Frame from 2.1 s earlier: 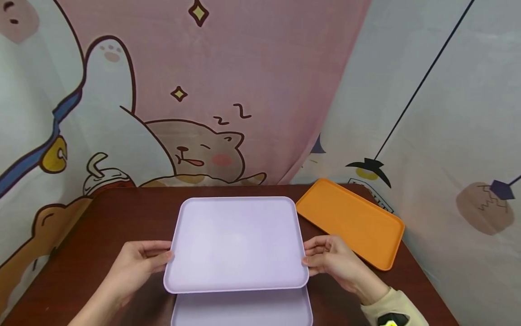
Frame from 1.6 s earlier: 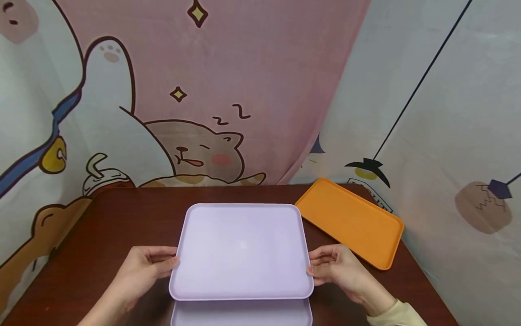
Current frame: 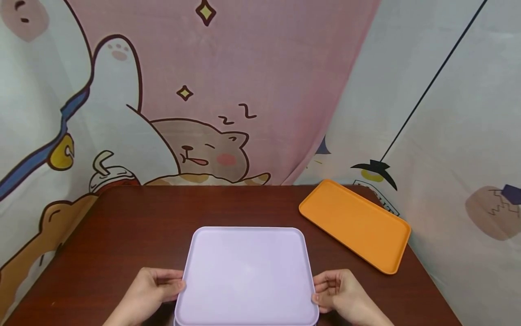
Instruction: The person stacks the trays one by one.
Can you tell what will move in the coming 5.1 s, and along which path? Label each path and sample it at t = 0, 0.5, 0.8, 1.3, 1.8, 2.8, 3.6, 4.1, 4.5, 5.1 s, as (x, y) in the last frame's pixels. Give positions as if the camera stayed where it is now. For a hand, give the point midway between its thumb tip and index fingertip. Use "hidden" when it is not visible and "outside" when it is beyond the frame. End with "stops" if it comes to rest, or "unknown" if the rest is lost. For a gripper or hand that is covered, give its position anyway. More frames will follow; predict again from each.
left hand: (190, 282) (189, 286) (189, 286) (189, 287) (189, 290) (188, 291) (222, 234) (263, 213) (290, 201) (306, 198)
right hand: (317, 294) (316, 297) (317, 298) (318, 300) (316, 300) (317, 302) (344, 273) (386, 258) (410, 261) (412, 263)

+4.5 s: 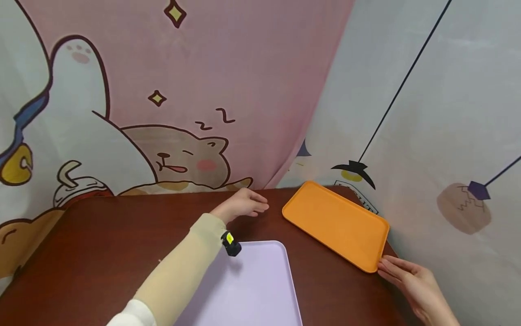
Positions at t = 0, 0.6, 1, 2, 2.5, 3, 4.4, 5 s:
orange plastic tray: (337, 224) (337, 224) (337, 223) (336, 228) (332, 227) (320, 229) (289, 239) (276, 240)
left hand: (272, 205) (289, 201) (294, 203) (294, 208) (287, 205) (271, 211) (232, 232) (217, 238)
right hand: (390, 259) (391, 261) (390, 259) (392, 265) (389, 265) (381, 264) (364, 261) (353, 259)

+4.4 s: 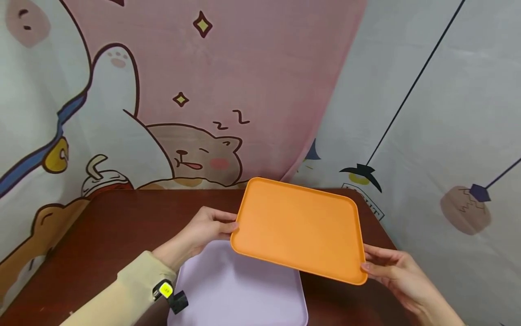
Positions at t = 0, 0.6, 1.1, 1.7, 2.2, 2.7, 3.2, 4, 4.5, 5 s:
orange plastic tray: (299, 228) (287, 228) (275, 231) (264, 235) (258, 237) (254, 244) (251, 249) (247, 258) (244, 266) (242, 270)
left hand: (245, 224) (231, 228) (219, 233) (207, 240) (199, 245) (195, 252) (191, 260) (187, 271) (185, 279) (184, 283)
right hand: (368, 255) (358, 253) (346, 252) (334, 254) (328, 256) (325, 260) (322, 264) (316, 270) (312, 277) (309, 282)

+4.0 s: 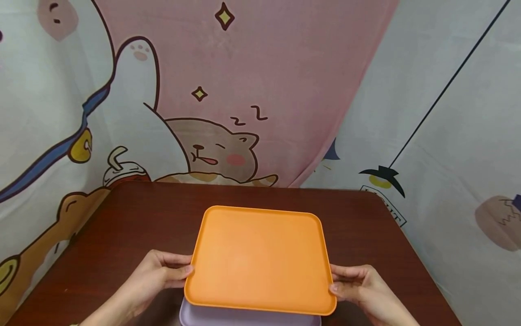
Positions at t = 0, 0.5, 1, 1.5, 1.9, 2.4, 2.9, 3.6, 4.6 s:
orange plastic tray: (260, 258) (258, 266) (255, 270) (254, 272) (254, 273) (253, 274) (253, 275) stops
left hand: (200, 267) (198, 275) (197, 278) (196, 281) (195, 282) (195, 283) (195, 284) (195, 287) (195, 290)
right hand: (333, 276) (328, 283) (325, 288) (323, 290) (322, 290) (321, 292) (321, 292) stops

